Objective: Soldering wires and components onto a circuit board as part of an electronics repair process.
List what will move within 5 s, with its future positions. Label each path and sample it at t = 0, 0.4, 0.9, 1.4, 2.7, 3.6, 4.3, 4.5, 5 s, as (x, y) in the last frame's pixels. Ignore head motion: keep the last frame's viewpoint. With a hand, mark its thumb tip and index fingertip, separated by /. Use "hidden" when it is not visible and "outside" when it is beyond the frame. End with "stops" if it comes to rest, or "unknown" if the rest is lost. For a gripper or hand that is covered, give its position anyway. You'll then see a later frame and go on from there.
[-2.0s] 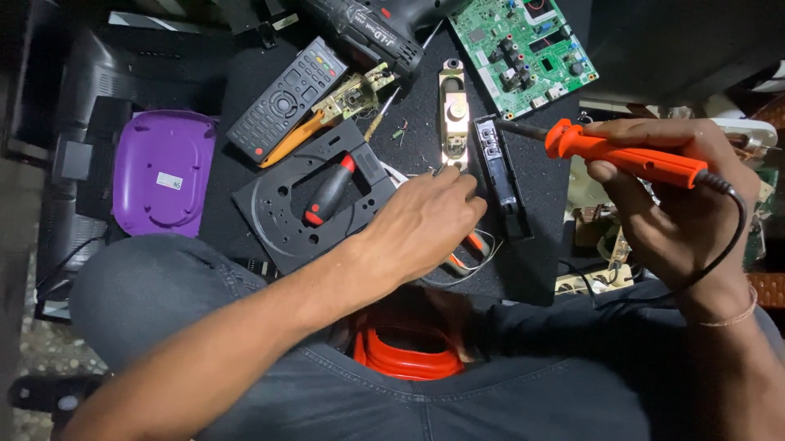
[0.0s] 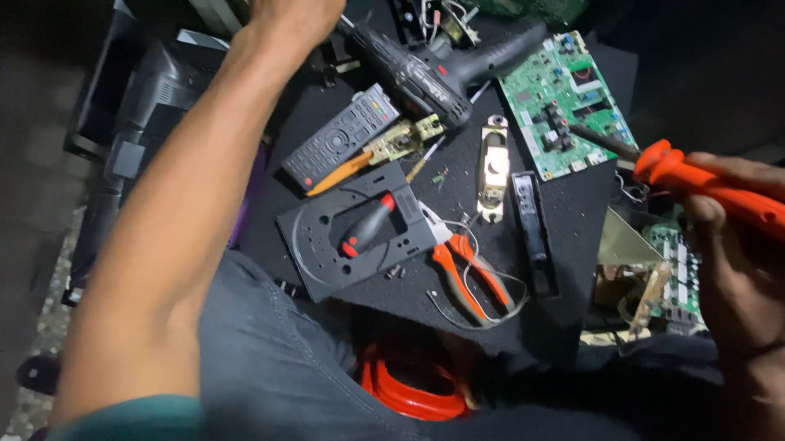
orange soldering iron: (693, 180) (677, 166) (685, 167) (722, 174) (733, 201) (704, 196) (681, 203) (690, 213) (699, 216)
left hand: (347, 0)/(342, 10) outside/(352, 2) (337, 82)/(338, 91) (359, 95)/(361, 107) (432, 183)/(448, 115) (384, 228)/(396, 210) (420, 234)/(455, 219) (414, 226)/(435, 226) (427, 212)/(428, 226)
right hand: (695, 193)/(704, 163) (675, 186)/(698, 154) (696, 192)/(709, 160) (741, 196)/(744, 172) (763, 247)/(750, 184) (727, 223)/(716, 175) (694, 234)/(692, 185) (698, 234)/(708, 200) (711, 237)/(715, 204)

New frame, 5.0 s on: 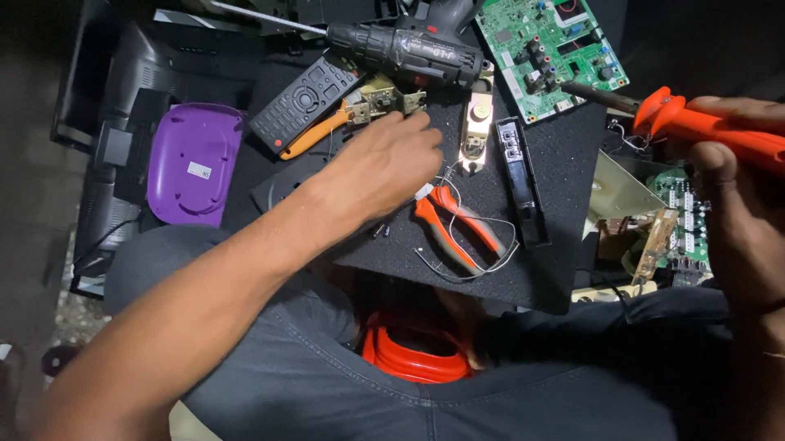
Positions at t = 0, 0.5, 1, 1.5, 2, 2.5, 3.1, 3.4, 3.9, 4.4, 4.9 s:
orange soldering iron: (687, 123) (685, 122) (687, 122) (647, 129) (628, 134) (617, 156) (601, 158) (597, 159) (595, 160) stops
thin silver solder wire: (331, 145) (328, 146) (323, 153) (340, 157) (355, 161) (356, 151) stops
left hand: (409, 161)/(411, 175) (390, 149)/(403, 157) (401, 119)/(408, 119) (448, 125)/(437, 129) (457, 134)/(446, 131) (455, 127)/(449, 133) stops
right hand: (699, 142)/(705, 108) (695, 142)/(697, 105) (697, 142)/(716, 112) (648, 131)/(680, 114) (632, 134)/(666, 124) (622, 158)/(642, 146) (606, 159)/(615, 151) (603, 158)/(613, 152) (601, 160)/(616, 152) (595, 160)/(611, 150) (592, 161)/(609, 151)

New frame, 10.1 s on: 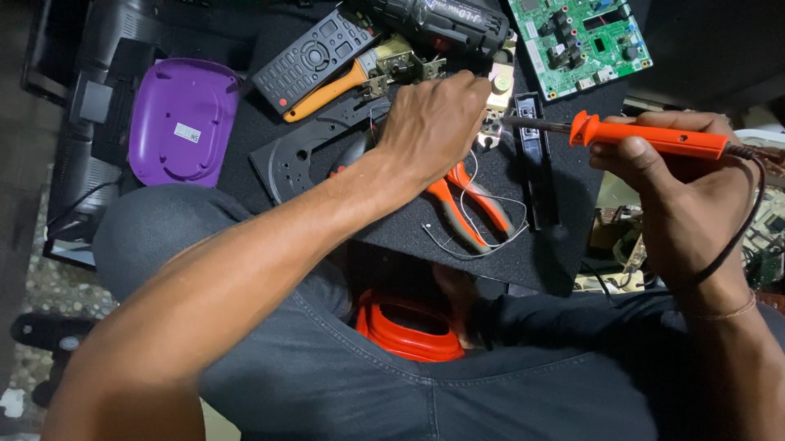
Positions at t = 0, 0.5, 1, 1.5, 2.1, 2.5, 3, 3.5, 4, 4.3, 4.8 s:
orange soldering iron: (614, 132) (614, 133) (612, 133) (616, 133) (619, 130) (628, 130) (632, 131) (620, 135) stops
left hand: (474, 95)/(465, 118) (480, 99)/(465, 118) (480, 99)/(468, 117) (464, 90)/(474, 102) (490, 118)/(462, 131) (467, 120)/(453, 135) (475, 119)/(456, 137) (477, 120)/(457, 136) stops
right hand: (623, 136)/(643, 126) (623, 135)/(641, 126) (621, 137)/(640, 126) (622, 136)/(638, 123) (630, 132)/(649, 120) (640, 133)/(660, 119) (645, 131)/(663, 124) (628, 137)/(647, 128) (622, 136)/(640, 127) (621, 138)/(641, 127) (628, 136)/(648, 122)

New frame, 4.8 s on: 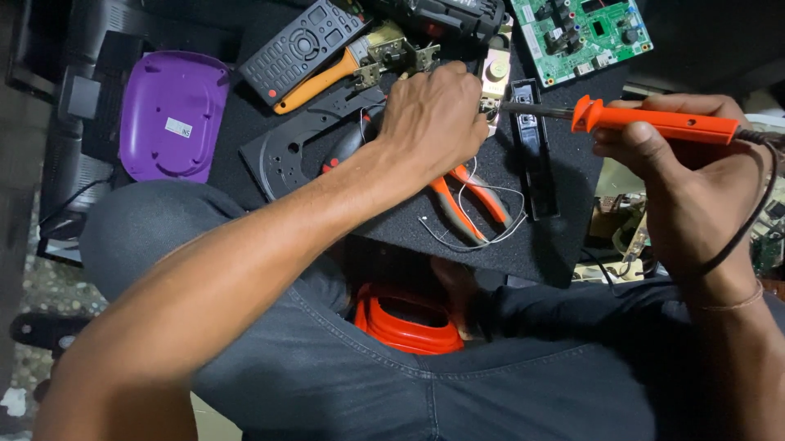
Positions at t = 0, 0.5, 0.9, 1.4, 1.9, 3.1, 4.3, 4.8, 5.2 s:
orange soldering iron: (618, 119) (614, 122) (628, 116) (623, 118) (628, 116) (671, 103) stops
right hand: (629, 122)/(650, 107) (620, 123)/(642, 111) (640, 115)/(663, 103) (632, 119)/(651, 111) (639, 117)/(662, 104) (683, 108)/(714, 85) (690, 101)/(713, 93) (687, 112)/(720, 90) (691, 108)/(720, 91)

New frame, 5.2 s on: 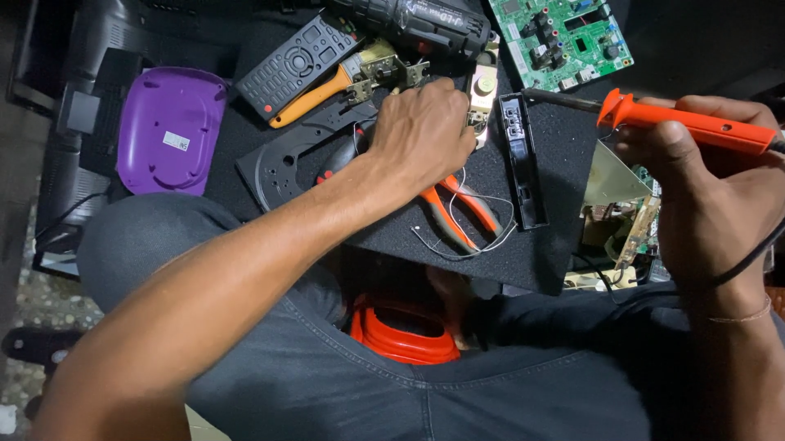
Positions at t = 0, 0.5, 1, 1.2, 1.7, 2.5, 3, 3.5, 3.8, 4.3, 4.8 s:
orange soldering iron: (648, 116) (648, 116) (649, 117) (649, 117) (647, 118) (681, 112) (696, 106) (698, 95) (697, 93) (685, 84) (680, 69)
thin white wire: (478, 224) (478, 224) (479, 224) (480, 223) (478, 223) (481, 219) (481, 219) (484, 222) (485, 228) (490, 246) (480, 213)
left hand: (462, 120)/(443, 140) (463, 120)/(441, 141) (465, 122)/(442, 141) (464, 120)/(442, 139) (480, 123)/(443, 134) (449, 94)/(458, 93) (475, 135)/(445, 129) (460, 148)/(443, 144) (476, 151)/(454, 154) (508, 182)/(475, 197) (508, 221)/(484, 227)
right hand: (663, 122)/(691, 106) (661, 124)/(691, 106) (664, 120)/(688, 107) (661, 123)/(693, 105) (660, 125)/(687, 104) (699, 118)/(714, 106) (721, 117)/(749, 94) (721, 106)/(729, 81) (727, 102)/(719, 79) (722, 95)/(728, 69) (726, 81)/(696, 61)

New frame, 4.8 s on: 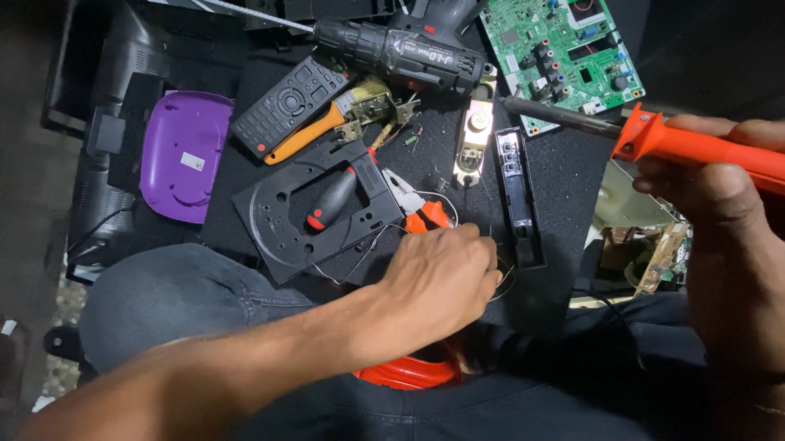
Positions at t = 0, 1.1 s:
orange soldering iron: (669, 143) (650, 113)
thin white wire: (472, 257) (425, 266)
left hand: (498, 271)/(474, 275) (548, 330)/(532, 343)
right hand: (714, 169)/(690, 131) (709, 147)/(697, 99)

